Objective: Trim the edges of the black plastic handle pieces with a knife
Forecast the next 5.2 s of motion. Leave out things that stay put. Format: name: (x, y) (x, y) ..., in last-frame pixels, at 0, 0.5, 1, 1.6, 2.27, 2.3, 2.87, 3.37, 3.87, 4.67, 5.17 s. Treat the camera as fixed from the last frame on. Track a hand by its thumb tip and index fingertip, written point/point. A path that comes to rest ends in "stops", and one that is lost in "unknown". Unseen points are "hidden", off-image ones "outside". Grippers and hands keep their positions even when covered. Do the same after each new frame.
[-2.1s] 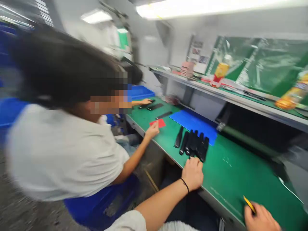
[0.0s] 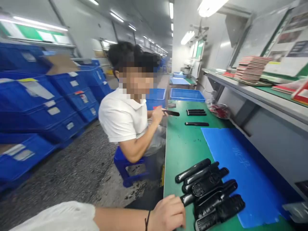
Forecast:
yellow utility knife: hidden hidden hidden outside outside outside (163, 202) (187, 218) outside outside outside
black plastic handle piece: hidden hidden outside outside (142, 169) (145, 171) (145, 165) (154, 199) (159, 214) (166, 203) (167, 201)
left hand: outside/(184, 228) outside/(187, 227) outside outside (148, 153)/(157, 153) (151, 155)/(160, 155) (150, 157)/(158, 158) (153, 195)/(167, 197) (159, 206)/(178, 205) (173, 188)/(185, 195) (175, 185)/(182, 197)

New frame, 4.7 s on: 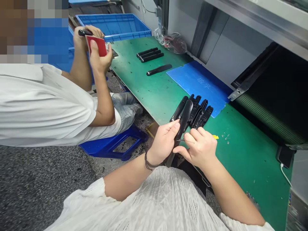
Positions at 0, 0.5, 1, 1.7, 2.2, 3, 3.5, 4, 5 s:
yellow utility knife: (200, 139) (195, 147) (193, 152) (186, 143) (194, 152) (203, 150) (214, 154) (211, 148) (218, 143)
black plastic handle piece: (179, 133) (178, 132) (173, 125) (158, 118) (170, 132) (174, 141) (176, 147) (183, 156) (184, 157)
left hand: (180, 122)/(188, 122) (179, 120)/(185, 125) (171, 112)/(178, 115) (153, 104)/(161, 107) (173, 127)/(165, 116) (183, 144)/(174, 149) (180, 138)/(175, 149) (187, 139)/(188, 151) (190, 136)/(191, 149)
right hand: (173, 146)/(189, 145) (170, 154)/(185, 152) (165, 158)/(180, 157) (178, 149)/(181, 128) (179, 152)/(182, 155) (174, 170)/(192, 162) (178, 164)/(193, 157) (200, 146)/(202, 147) (190, 149)/(200, 149)

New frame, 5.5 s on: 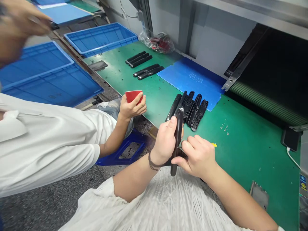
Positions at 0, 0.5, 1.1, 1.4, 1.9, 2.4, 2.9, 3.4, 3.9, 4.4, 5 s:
yellow utility knife: (198, 146) (196, 155) (212, 152) (211, 147) (210, 148) (208, 153) (212, 155) (209, 157) (209, 156) (219, 153) (224, 151)
black plastic handle piece: (177, 141) (173, 130) (166, 130) (174, 144) (178, 149) (174, 141) (189, 126) (178, 134) (177, 133) (181, 136) (181, 134)
left hand: (172, 115)/(176, 134) (168, 99)/(175, 117) (161, 112)/(168, 126) (168, 149)/(170, 149) (174, 156)/(173, 152) (171, 129)/(174, 141) (179, 119)/(169, 108) (184, 142)/(181, 144) (184, 139)/(180, 144) (186, 134)/(184, 143) (190, 131)/(186, 142)
right hand: (171, 159)/(187, 153) (168, 166)/(184, 161) (203, 146)/(187, 136) (186, 164)/(195, 149) (177, 170)/(197, 158) (188, 150)/(191, 152) (199, 148)/(200, 154) (188, 167)/(194, 158) (182, 165)/(199, 162) (186, 161)/(197, 154) (188, 157)/(205, 156)

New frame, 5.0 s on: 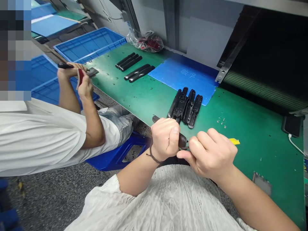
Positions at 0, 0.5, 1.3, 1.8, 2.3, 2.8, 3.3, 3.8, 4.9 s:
yellow utility knife: (214, 144) (215, 148) (225, 139) (216, 144) (219, 137) (217, 136) (220, 136) (219, 146) (205, 129)
black plastic handle piece: (170, 132) (176, 134) (181, 140) (180, 152) (183, 162) (183, 164) (182, 161) (182, 152) (179, 154)
left hand: (177, 128)/(176, 139) (185, 122)/(181, 141) (193, 130)/(180, 147) (194, 136)/(179, 153) (203, 153)/(182, 164) (207, 156)/(182, 163) (201, 152)/(183, 162) (193, 133)/(181, 154) (188, 126)/(191, 148)
right hand: (176, 154)/(196, 152) (193, 147)/(198, 150) (187, 145)/(207, 146) (198, 150)/(201, 143) (196, 170)/(205, 150) (194, 168)/(212, 153) (194, 160)/(213, 152) (190, 164)/(205, 154) (192, 129)/(192, 131)

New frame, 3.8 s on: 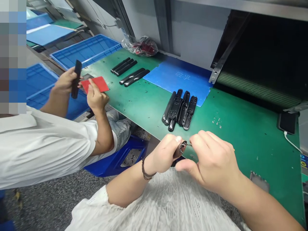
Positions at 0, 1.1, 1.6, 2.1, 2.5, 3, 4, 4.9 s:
yellow utility knife: (207, 147) (197, 130) (239, 106) (283, 110) outside (190, 182) outside (152, 188)
black plastic handle piece: (174, 154) (172, 156) (162, 121) (165, 105) (162, 109) stops
black plastic handle piece: hidden hidden hidden (305, 67) (271, 121) (178, 177) (110, 197) (124, 181)
left hand: (183, 135)/(172, 157) (180, 128)/(184, 150) (161, 121)/(165, 114) (170, 105)/(171, 98) (201, 120)/(206, 108) (176, 157)/(189, 158) (94, 181)/(118, 189) unknown
right hand: (176, 167)/(195, 156) (184, 130)/(183, 133) (228, 102)/(229, 105) (283, 77)/(291, 78) outside (174, 176)/(176, 173) outside (130, 199)/(134, 201)

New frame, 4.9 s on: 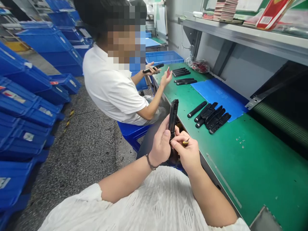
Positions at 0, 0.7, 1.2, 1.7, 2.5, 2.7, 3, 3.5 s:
yellow utility knife: (186, 142) (200, 129) (225, 105) (222, 112) (214, 124) (216, 127) (214, 128) (202, 124)
black plastic handle piece: (172, 128) (177, 120) (188, 117) (198, 114) (203, 103) (200, 104) (190, 107) (183, 107)
right hand: (171, 140)/(171, 144) (197, 129)/(194, 129) (197, 111)/(212, 111) (197, 114)/(209, 117) (190, 128)/(203, 129) (192, 127)/(204, 131) (198, 127)/(201, 126) (193, 127)/(196, 117)

